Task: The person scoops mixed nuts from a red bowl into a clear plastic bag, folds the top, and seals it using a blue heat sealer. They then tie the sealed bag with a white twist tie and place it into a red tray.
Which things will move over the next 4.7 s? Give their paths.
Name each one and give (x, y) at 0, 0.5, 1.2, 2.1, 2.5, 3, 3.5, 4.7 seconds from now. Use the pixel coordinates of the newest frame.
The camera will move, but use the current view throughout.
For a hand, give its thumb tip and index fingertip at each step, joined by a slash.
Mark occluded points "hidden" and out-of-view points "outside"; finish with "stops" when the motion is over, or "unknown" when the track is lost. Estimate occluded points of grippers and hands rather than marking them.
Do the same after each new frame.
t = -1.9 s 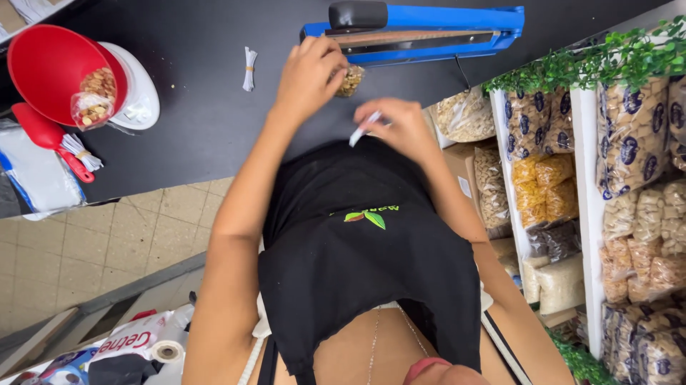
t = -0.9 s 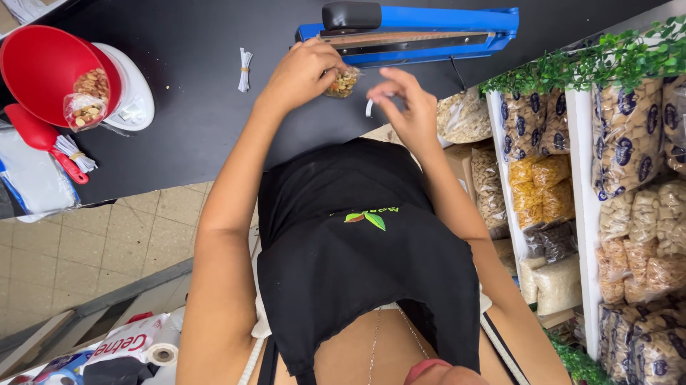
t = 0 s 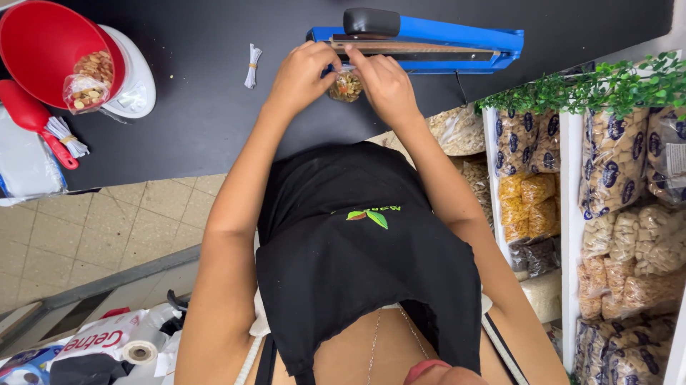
small white label strip: (345, 67) hidden hidden (359, 73) (357, 71) (352, 71) (353, 71) (340, 70)
left hand: (333, 73)/(336, 70) (333, 74)/(334, 72) (336, 69)/(334, 73) (350, 70)/(349, 73) (348, 67)/(353, 67) (340, 60)/(348, 58) (340, 60)/(347, 64) (327, 64)/(338, 58)
right hand: (356, 67)/(348, 47) (342, 67)/(340, 46) (363, 77)/(363, 76) (369, 75)/(370, 75) (366, 70)/(366, 73) (366, 69)/(362, 66) (368, 70)/(364, 67) (348, 70)/(345, 67)

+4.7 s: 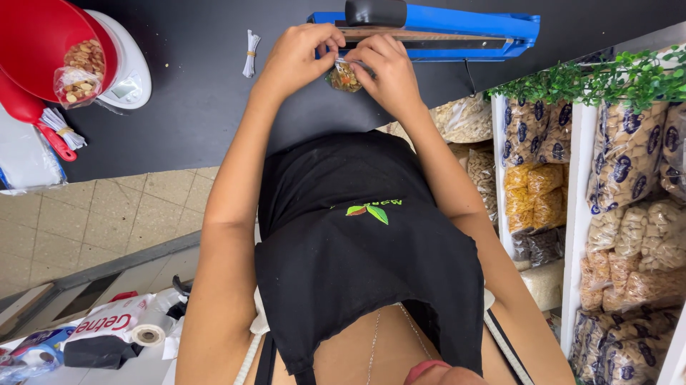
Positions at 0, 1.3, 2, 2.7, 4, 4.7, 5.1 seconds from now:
small clear bag of mixed nuts: (344, 76) (349, 76) (353, 75) (357, 75) stops
small white label strip: (342, 61) hidden (364, 64) (368, 62) (362, 63) (362, 64) (369, 67)
left hand: (328, 55)/(340, 48) (346, 62)/(348, 59) (344, 57)/(347, 63) (357, 58)/(357, 61) (355, 57)/(357, 56) (353, 57)/(355, 62) (357, 61)/(360, 66)
right hand: (351, 61)/(348, 58) (358, 59)/(357, 56) (379, 62)/(372, 56) (381, 61)/(376, 62) (373, 59)/(373, 63) (372, 59)/(374, 64) (372, 89)/(374, 55)

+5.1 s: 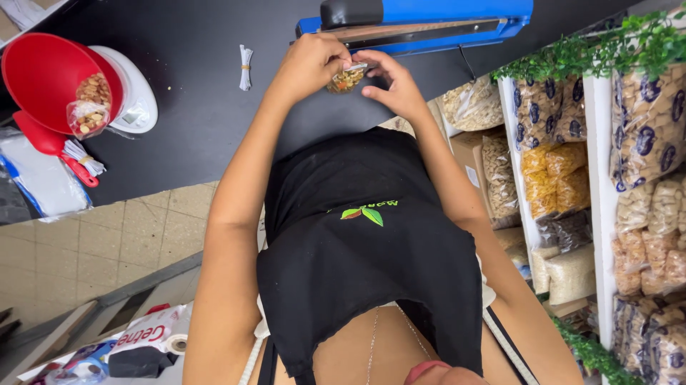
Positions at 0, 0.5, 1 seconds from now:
small clear bag of mixed nuts: (346, 78) (369, 85) (378, 78)
small white label strip: (355, 66) (371, 65) (375, 50)
left hand: (342, 62)/(346, 67) (365, 62)/(368, 68) (376, 33)/(375, 32)
right hand: (359, 88)/(357, 54) (357, 106)/(364, 67) (369, 88)/(379, 61)

